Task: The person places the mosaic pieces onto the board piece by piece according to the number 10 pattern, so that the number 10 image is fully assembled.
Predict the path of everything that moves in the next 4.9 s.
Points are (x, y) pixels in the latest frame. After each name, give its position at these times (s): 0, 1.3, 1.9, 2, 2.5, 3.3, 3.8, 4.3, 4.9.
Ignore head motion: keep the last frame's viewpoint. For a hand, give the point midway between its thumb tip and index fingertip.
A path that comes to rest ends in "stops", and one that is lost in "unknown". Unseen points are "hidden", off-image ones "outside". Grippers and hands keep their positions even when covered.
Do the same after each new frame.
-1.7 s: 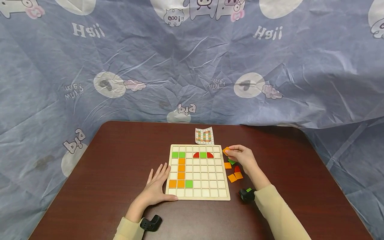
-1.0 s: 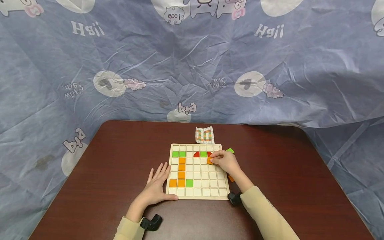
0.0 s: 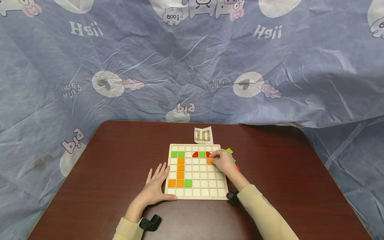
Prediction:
green square tile: (234, 161) hidden (231, 160) (231, 160) (232, 157) (218, 157) (210, 166) stops
right hand: (214, 160) (236, 158) (237, 161) (236, 161) (236, 159) (223, 155) (215, 165) stops

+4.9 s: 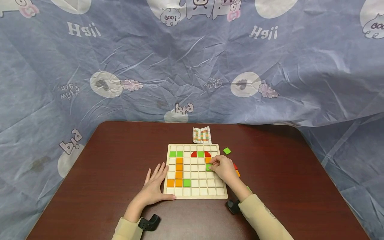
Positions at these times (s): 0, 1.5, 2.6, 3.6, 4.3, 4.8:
orange square tile: (236, 174) (236, 174) (234, 174) (218, 165) (210, 175) (210, 175)
right hand: (214, 166) (239, 167) (240, 175) (222, 166) (215, 173) (215, 175)

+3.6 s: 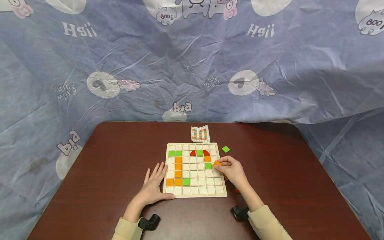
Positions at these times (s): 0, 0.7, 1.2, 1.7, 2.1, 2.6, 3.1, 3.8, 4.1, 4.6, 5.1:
orange square tile: (217, 164) (209, 173) stops
red quarter-circle tile: (233, 165) (233, 165) (233, 165) (233, 165) (233, 165) (233, 165) (233, 164) (233, 163) (227, 162) (218, 170) (210, 181)
right hand: (221, 164) (214, 172) (214, 173) (224, 166) (241, 162) (238, 162) (236, 166) (237, 165) (233, 163) (221, 171) (215, 181)

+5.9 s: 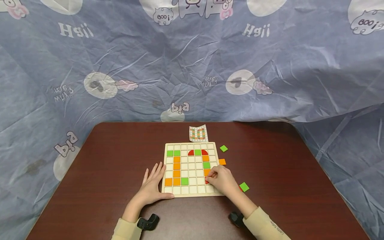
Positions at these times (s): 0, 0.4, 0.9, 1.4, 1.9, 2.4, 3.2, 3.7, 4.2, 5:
green square tile: (244, 187) (244, 187) (244, 187) (243, 185) (243, 186) (243, 186) (227, 171) (205, 173) (200, 180) (200, 181)
right hand: (212, 179) (233, 166) (246, 176) (247, 185) (248, 187) (247, 189) (231, 172) (210, 174) (204, 180) (214, 175)

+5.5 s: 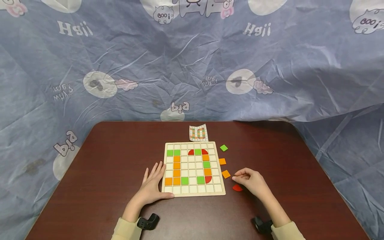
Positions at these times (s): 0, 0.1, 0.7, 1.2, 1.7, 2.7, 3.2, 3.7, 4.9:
red quarter-circle tile: (237, 188) (237, 188) (236, 186) (235, 186) (219, 173) (193, 177) (192, 179) stops
right hand: (238, 178) (238, 182) (238, 188) (237, 189) (220, 176) (196, 177) (195, 179) (195, 179) (226, 160)

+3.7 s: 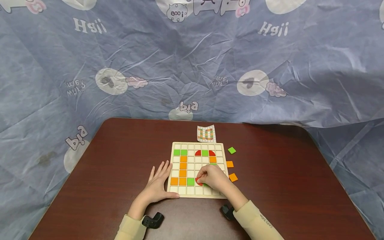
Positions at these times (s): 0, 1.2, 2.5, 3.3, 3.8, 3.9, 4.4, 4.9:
orange square tile: (230, 164) (230, 164) (233, 163) (212, 160) (198, 171) (198, 172) stops
right hand: (201, 181) (234, 163) (236, 165) (217, 159) (203, 171) (203, 172) (202, 174) (217, 157)

